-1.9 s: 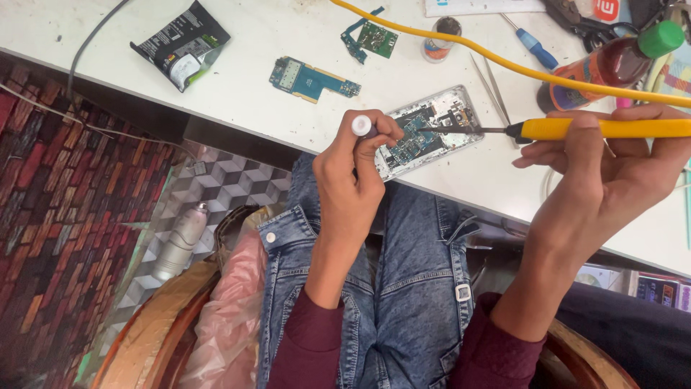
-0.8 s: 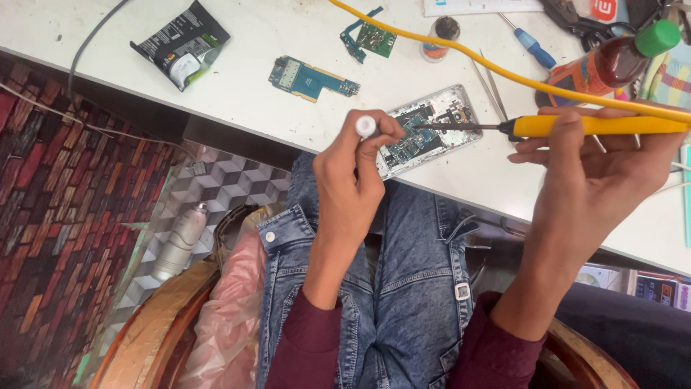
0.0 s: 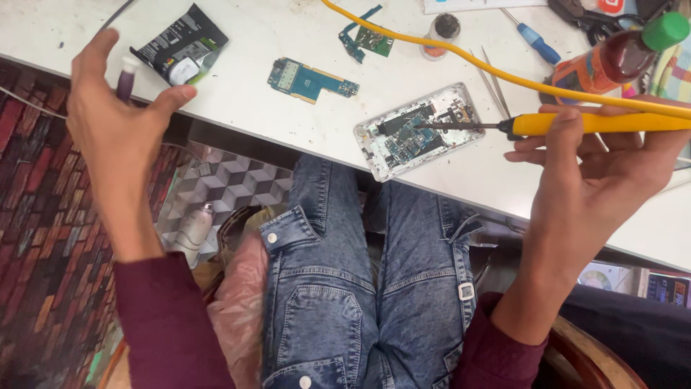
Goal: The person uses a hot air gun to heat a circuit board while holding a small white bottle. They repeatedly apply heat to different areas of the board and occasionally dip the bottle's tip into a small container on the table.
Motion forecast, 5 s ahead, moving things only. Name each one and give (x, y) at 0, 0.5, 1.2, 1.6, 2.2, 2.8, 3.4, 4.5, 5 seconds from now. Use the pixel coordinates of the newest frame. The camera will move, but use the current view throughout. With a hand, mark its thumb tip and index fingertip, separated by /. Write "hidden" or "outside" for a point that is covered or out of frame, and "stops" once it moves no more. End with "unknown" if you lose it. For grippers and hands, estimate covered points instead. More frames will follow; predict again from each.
small purple tube with white cap: (126, 79) (157, 55) (143, 74) (207, 101) hidden hidden (292, 277) (327, 125) (346, 131)
black candy packet: (181, 46) (196, 42) (193, 43) (186, 46) stops
left hand: (187, 94)/(119, 39) (195, 89)/(162, 30) (200, 89)/(165, 51) (237, 96)/(218, 83) (412, 363)/(418, 332) outside/(453, 327) (325, 294)/(275, 263) (339, 123)/(341, 113) (354, 130)/(362, 121)
right hand: (569, 120)/(628, 97) (572, 120)/(635, 95) (576, 121)/(620, 111) (577, 115)/(628, 105) (576, 123)/(626, 109) (575, 120)/(624, 98) (574, 123)/(617, 110) (565, 122)/(617, 101) (566, 120)/(618, 102)

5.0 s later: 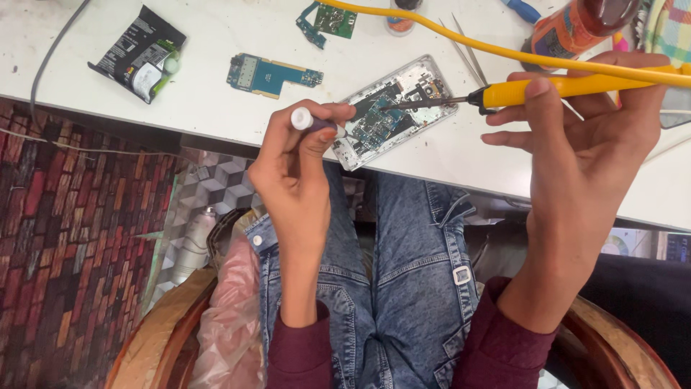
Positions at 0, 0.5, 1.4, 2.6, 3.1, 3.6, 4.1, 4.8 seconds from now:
yellow soldering iron: (538, 90) (535, 93) (588, 47) outside (581, 20) (553, 88) (552, 92) (558, 97)
small purple tube with white cap: (313, 123) (397, 135) (349, 130) (371, 135) (361, 130) (351, 131) (345, 132) (343, 132)
left hand: (322, 122)/(328, 111) (375, 155)/(401, 127) (350, 131)/(364, 127) (367, 134)/(378, 124) (359, 131)/(371, 125) (352, 129)/(365, 125) (347, 129)/(361, 131) (346, 129)/(360, 130)
right hand: (537, 86)/(591, 60) (530, 87)/(576, 72) (587, 63)/(611, 42) (502, 7)/outside (588, 43)/(584, 14) (565, 97)/(607, 76) (563, 96)/(605, 83) (572, 92)/(605, 86)

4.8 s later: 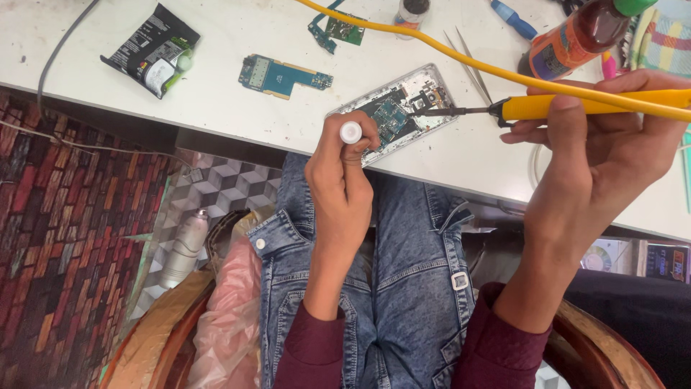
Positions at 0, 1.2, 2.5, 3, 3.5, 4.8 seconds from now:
small purple tube with white cap: (351, 134) (341, 128) (333, 129) (332, 128) (332, 127) (348, 129)
left hand: (353, 131)/(367, 133) (345, 129)/(360, 122) (342, 129)/(354, 123) (340, 128)/(354, 122) (341, 127)/(354, 122) (353, 130)/(366, 127)
right hand: (570, 103)/(601, 98) (549, 106)/(588, 102) (550, 119)/(597, 105) (550, 119)/(598, 102) (551, 117)/(597, 103) (553, 107)/(587, 103)

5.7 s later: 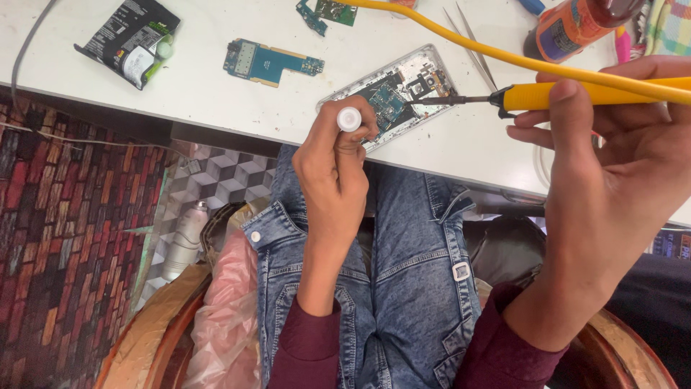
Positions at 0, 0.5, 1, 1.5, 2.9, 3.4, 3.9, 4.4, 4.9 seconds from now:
yellow soldering iron: (560, 95) (561, 95) (561, 96) (562, 95) (563, 95) (588, 71) (582, 64) (576, 57) (570, 50)
right hand: (571, 88)/(597, 86) (568, 90)/(606, 85) (570, 91)/(599, 90) (571, 91)/(605, 88) (574, 89)/(603, 81) (627, 80)/(603, 53) (583, 11)/(569, 16) (540, 5)/(550, 12) (602, 80)/(576, 53)

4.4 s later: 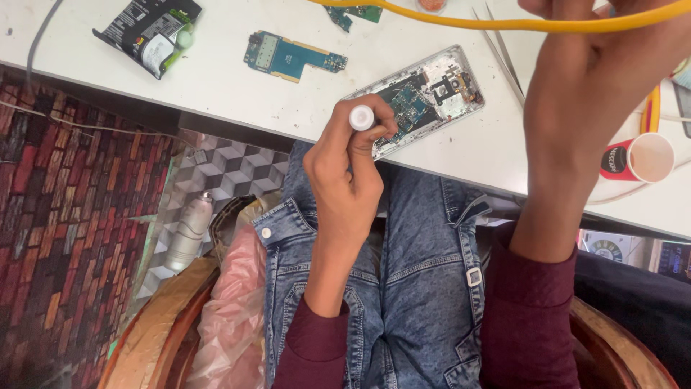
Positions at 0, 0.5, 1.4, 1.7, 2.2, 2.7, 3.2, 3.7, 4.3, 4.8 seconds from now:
yellow soldering iron: (616, 65) (610, 58) (557, 93) (554, 94) (537, 51) (557, 77) (563, 84) (565, 82) (548, 85) (550, 92)
small purple tube with white cap: (362, 118) (357, 115) (354, 113) (354, 113) (354, 113) (355, 114) (354, 113) (340, 106) (338, 105) (327, 100)
left hand: (362, 120)/(383, 113) (359, 119)/(377, 111) (358, 116)/(375, 109) (356, 115)/(376, 108) (355, 116)/(373, 110) (353, 117)/(376, 107) (354, 121)/(376, 100) (338, 117)/(357, 103) (334, 116)/(353, 103) (326, 103)/(349, 93)
right hand: (576, 9)/(587, 16) (644, 91)/(615, 61) (578, 100)/(601, 85) (574, 95)/(589, 81) (555, 56)/(587, 38) (585, 77)/(613, 66) (586, 82)/(614, 78) (589, 74)/(622, 62) (576, 75)/(588, 72) (574, 81)/(578, 77)

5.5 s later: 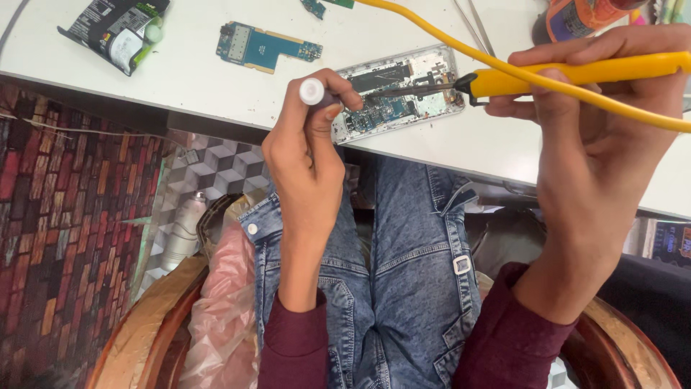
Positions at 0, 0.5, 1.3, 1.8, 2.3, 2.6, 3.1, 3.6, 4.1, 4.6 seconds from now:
yellow soldering iron: (534, 79) (533, 79) (519, 80) (526, 76) (527, 78) (527, 78) (527, 78) (526, 78) (523, 78) (517, 84)
left hand: (318, 102)/(341, 91) (324, 102)/(350, 86) (331, 101)/(354, 73) (344, 102)/(349, 80) (356, 106)/(324, 59) (351, 105)/(307, 62) (328, 102)/(288, 72) (328, 107)/(293, 84) stops
right hand: (557, 89)/(580, 80) (555, 90)/(581, 80) (531, 94)/(557, 79) (542, 87)/(567, 72) (545, 89)/(569, 73) (547, 91)/(572, 74) (545, 89)/(571, 75) (543, 92)/(571, 76) (537, 97)/(571, 81) (532, 100)/(562, 92)

